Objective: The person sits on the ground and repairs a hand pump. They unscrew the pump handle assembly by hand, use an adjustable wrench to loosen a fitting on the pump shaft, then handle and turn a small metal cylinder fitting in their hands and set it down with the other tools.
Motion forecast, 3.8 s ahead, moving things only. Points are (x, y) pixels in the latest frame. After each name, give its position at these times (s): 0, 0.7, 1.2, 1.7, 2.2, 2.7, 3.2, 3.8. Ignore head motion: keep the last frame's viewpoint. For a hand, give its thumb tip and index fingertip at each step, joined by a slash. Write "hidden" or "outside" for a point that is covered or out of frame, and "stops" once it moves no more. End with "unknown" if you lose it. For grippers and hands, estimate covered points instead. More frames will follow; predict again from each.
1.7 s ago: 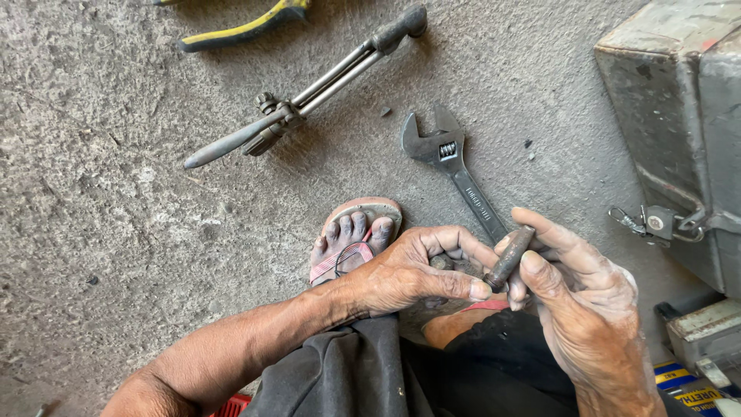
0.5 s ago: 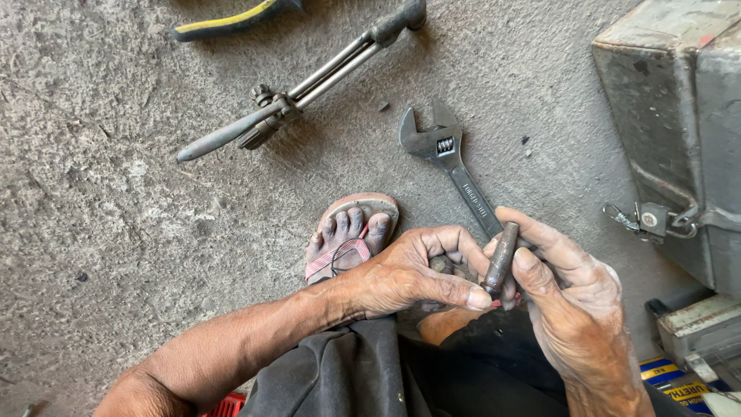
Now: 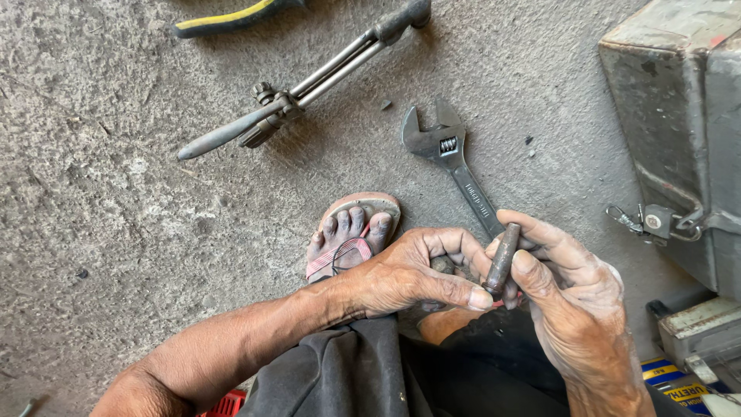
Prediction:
left hand: (478, 298)/(486, 279) (478, 294)/(493, 286) (477, 291)/(497, 285) (475, 294)/(491, 288) (479, 296)/(493, 290) (480, 296)/(489, 292) stops

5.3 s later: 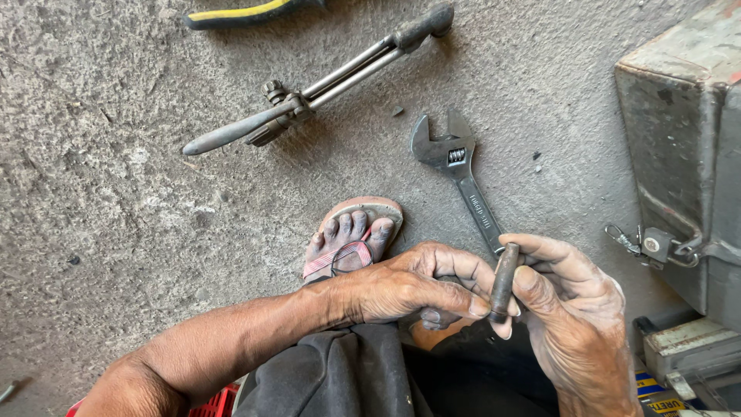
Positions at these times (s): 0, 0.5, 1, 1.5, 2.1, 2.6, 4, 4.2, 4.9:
left hand: (479, 308)/(499, 312) (485, 301)/(499, 312) (484, 308)/(495, 306) (486, 310)/(488, 309) (483, 307)/(490, 309) (481, 304)/(490, 304) (485, 306)/(496, 300) (486, 309)/(493, 300) (484, 301)/(493, 293)

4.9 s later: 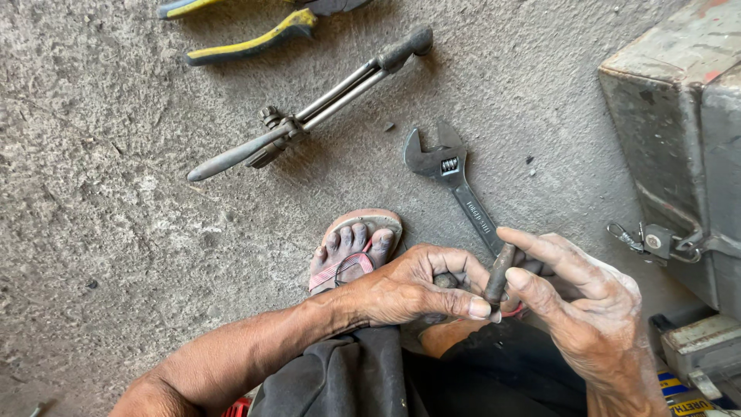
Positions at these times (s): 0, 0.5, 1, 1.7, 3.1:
small dark metal cylinder fitting: (499, 275) (492, 275) (483, 258) (484, 289) hidden
left hand: (480, 308)/(490, 299) (477, 307)/(483, 299) (471, 290)/(468, 290) (468, 315)/(472, 313) (484, 288)/(483, 279)
right hand: (511, 275)/(504, 235) (504, 290)/(494, 275) (490, 286)/(487, 257) (485, 309)/(491, 259) (500, 219)/(494, 214)

